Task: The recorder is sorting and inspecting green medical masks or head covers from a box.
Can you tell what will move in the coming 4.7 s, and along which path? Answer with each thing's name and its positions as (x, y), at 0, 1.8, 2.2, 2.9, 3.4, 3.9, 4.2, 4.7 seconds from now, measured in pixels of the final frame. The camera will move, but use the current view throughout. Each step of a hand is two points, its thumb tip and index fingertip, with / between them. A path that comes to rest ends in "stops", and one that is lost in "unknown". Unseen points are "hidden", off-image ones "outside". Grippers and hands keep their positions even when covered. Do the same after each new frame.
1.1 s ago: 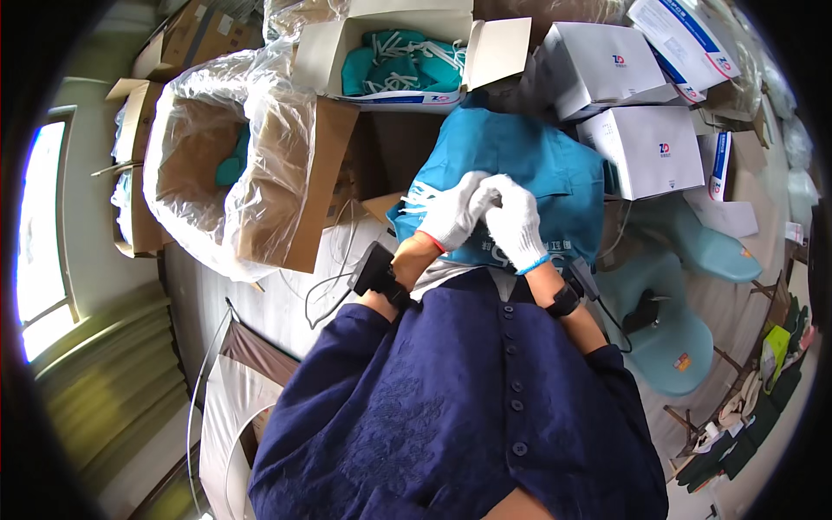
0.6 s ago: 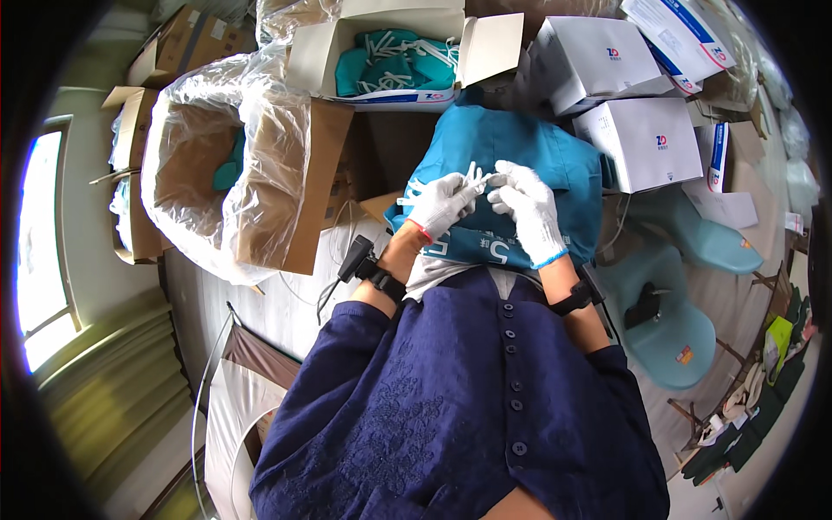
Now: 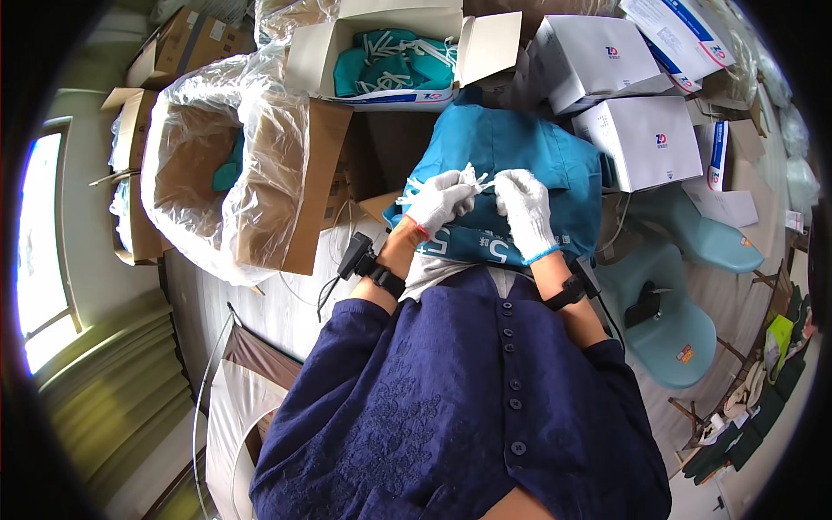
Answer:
bundle of white elastic straps: (471, 179) (461, 169) (466, 170) (467, 184) (462, 166) (443, 163) (455, 171) (458, 164)
left hand: (473, 182)/(473, 193) (472, 179)/(468, 178) (473, 173)/(476, 189) (480, 175)/(454, 173) (460, 168)/(444, 164) (468, 155)/(457, 169) (448, 168)/(447, 176) (460, 171)/(460, 174)
right hand: (497, 180)/(495, 182) (482, 172)/(479, 177) (485, 191)/(488, 186) (512, 172)/(514, 193) (541, 168)/(528, 159) (470, 182)/(475, 188) (460, 208)/(469, 219) (501, 182)/(491, 196)

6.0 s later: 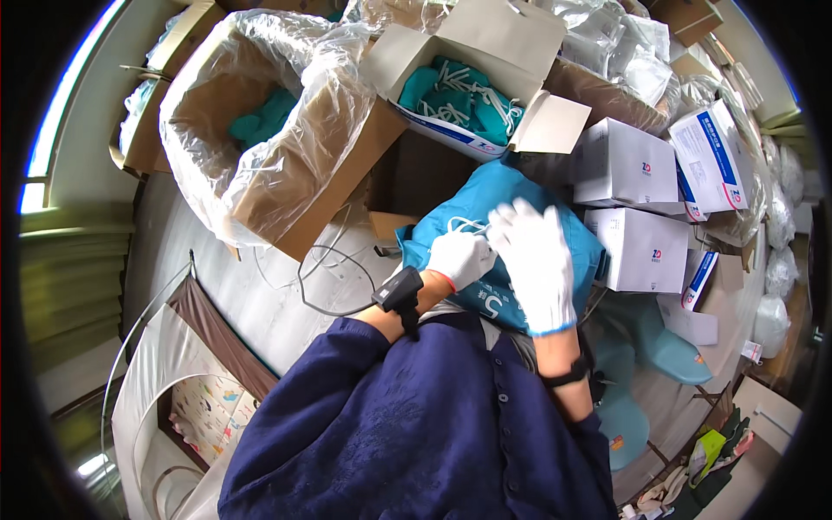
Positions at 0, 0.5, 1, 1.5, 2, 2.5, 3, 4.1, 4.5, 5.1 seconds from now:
bundle of white elastic straps: (468, 229) (483, 218) (500, 242) (525, 262) outside hidden hidden hidden hidden hidden
teal folded mask: hidden hidden hidden hidden hidden hidden (461, 110) (517, 93) (584, 191) (596, 227)
teal folded mask: hidden hidden hidden hidden hidden hidden (425, 91) (466, 132) (525, 197) (549, 119)
left hand: (496, 255)/(481, 257) (468, 181)/(496, 209) (497, 221)/(500, 216) (520, 264)/(513, 258) outside (448, 82)/(448, 80) (467, 94)/(463, 97) (502, 95)/(489, 88) (557, 171)/(538, 160) (537, 117)/(524, 106)
right hand: (550, 233)/(537, 215) (532, 201)/(484, 209) (503, 253)/(502, 262) (550, 252)/(536, 258) (570, 275)/(570, 275) (576, 274)/(575, 273) (576, 273)/(577, 272) (596, 246)/(600, 243) (602, 200)/(608, 194) (621, 241)/(615, 240)

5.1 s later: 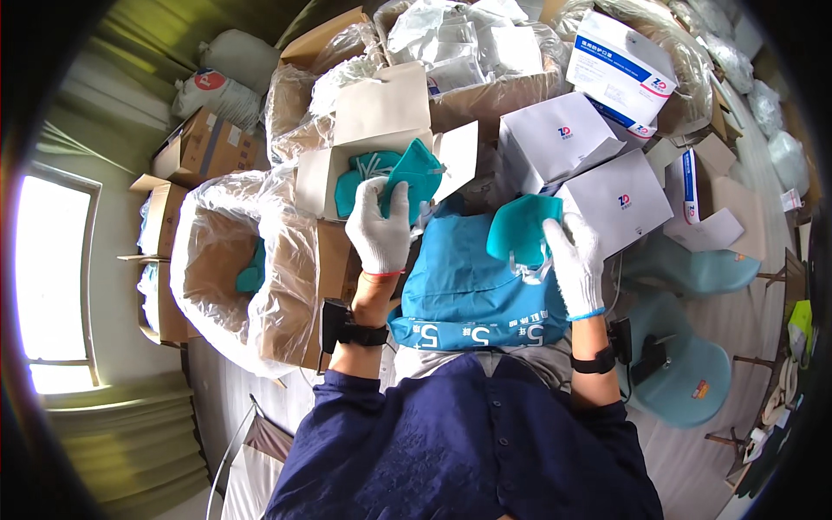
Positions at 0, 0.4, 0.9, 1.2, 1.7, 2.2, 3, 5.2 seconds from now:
teal folded mask: (523, 227) (484, 265) (500, 195) (474, 204) (458, 207) (491, 275) (469, 244) (226, 267)
teal folded mask: (413, 178) (436, 197) (482, 201) (466, 208) (454, 211) (485, 279) (461, 247) (252, 254)
bundle of white elastic straps: hidden hidden (505, 259) (485, 257) (487, 272) (547, 191) (523, 237) (515, 252)
left hand: (402, 185)/(389, 183) (420, 196)/(411, 190) (457, 213)/(481, 207) (450, 208)/(460, 201) (476, 214)/(471, 212) (486, 278)/(489, 271) (456, 238)/(470, 233) (266, 295)/(260, 266)
right hand: (552, 224)/(550, 226) (518, 250)/(516, 244) (521, 208)/(527, 210) (488, 241)/(482, 254) (504, 222)/(499, 229) (514, 177)/(508, 184) (510, 241)/(516, 247) (516, 255)/(512, 257)

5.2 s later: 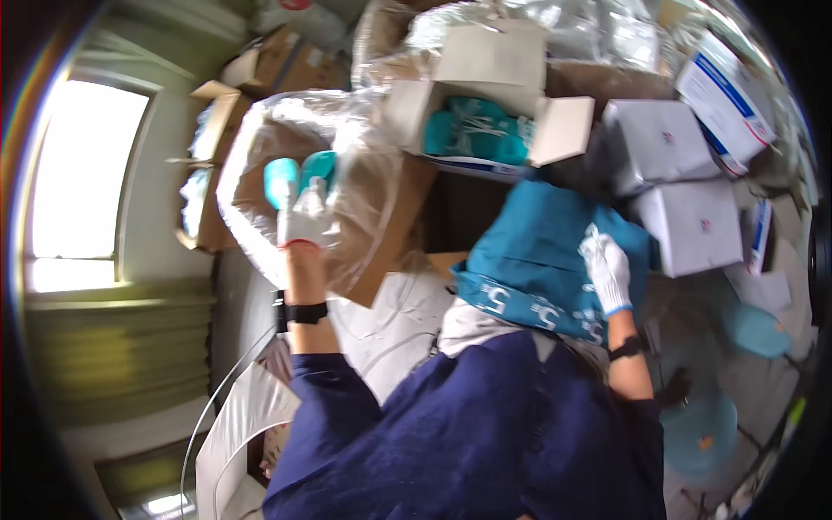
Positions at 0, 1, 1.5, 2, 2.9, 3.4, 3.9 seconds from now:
bundle of white elastic straps: (591, 237) (636, 259) (580, 352) (711, 295) (663, 278) (663, 265) (601, 294)
left hand: (321, 217)/(322, 185) (609, 277)/(603, 279) (565, 366)/(558, 358) (512, 282)/(502, 304) (638, 305)/(643, 318) (639, 326)/(629, 338) (605, 314)/(596, 326)
right hand: (593, 240)/(588, 241) (661, 244)/(648, 239) (581, 363)/(583, 359) (716, 287)/(710, 311) (699, 218)/(695, 248) (674, 232)/(667, 242) (599, 309)/(616, 312)

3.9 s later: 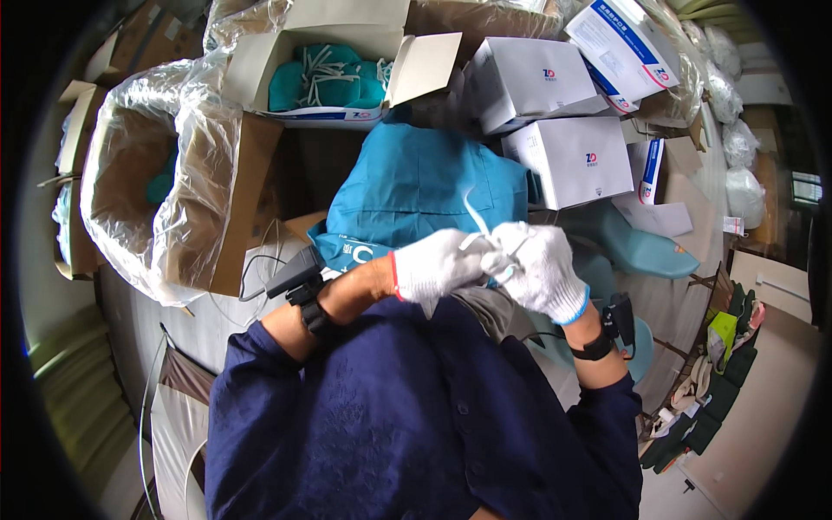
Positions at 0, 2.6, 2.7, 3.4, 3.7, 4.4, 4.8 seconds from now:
bundle of white elastic straps: (484, 240) (326, 50) outside hidden hidden hidden hidden
teal folded mask: hidden hidden hidden hidden hidden (324, 98) (321, 62)
left hand: (492, 263)/(484, 275) (329, 46)/(331, 35) outside (291, 81)/(290, 79) (292, 73)/(292, 72) (353, 103)/(359, 100) (309, 42)/(309, 39)
right hand: (484, 257)/(505, 257) (494, 204)/(491, 204) (491, 205)/(490, 205) (495, 200)/(491, 199) (496, 202)/(492, 200) (495, 201)/(492, 200) (491, 195)/(487, 195)

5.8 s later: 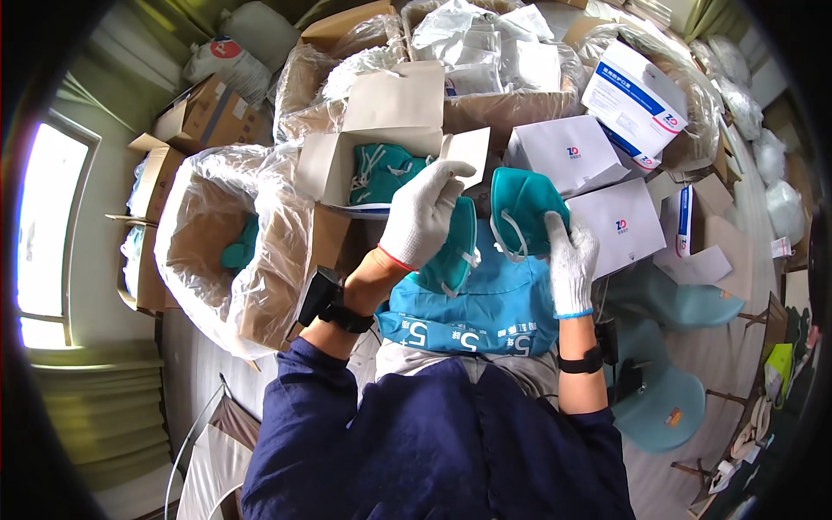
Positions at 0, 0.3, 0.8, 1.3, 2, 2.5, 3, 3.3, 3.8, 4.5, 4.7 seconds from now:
teal folded mask: (525, 211) (515, 224) (514, 249) (523, 209) (519, 203) (490, 200) (500, 264) (481, 259) (483, 246) (494, 262) (482, 259)
teal folded mask: (450, 247) (464, 258) (486, 274) (508, 215) (509, 209) (484, 206) (495, 269) (492, 280) (477, 251) (495, 268) (484, 265)
bundle of white elastic straps: hidden hidden (481, 302) (522, 257) (501, 261) (506, 267) (540, 195) (538, 212) (539, 245) (524, 228) (506, 205)
left hand: (455, 182)/(468, 171) (478, 207)/(493, 196) (517, 226)/(525, 204) (493, 225)/(497, 208) (500, 209)/(501, 197) (472, 195)/(475, 196) (511, 274)/(515, 266) (461, 249)/(485, 253) (455, 243)/(474, 244) (495, 276)/(496, 277) (485, 277)/(486, 278)
right hand: (553, 214)/(547, 224) (523, 235)/(530, 224) (513, 247)/(516, 236) (580, 228)/(571, 225) (535, 242)/(519, 224) (526, 237)/(503, 252) (553, 187)/(540, 188) (559, 214)/(544, 197) (515, 246)/(517, 245) (512, 219)/(510, 217) (498, 204)/(493, 205)

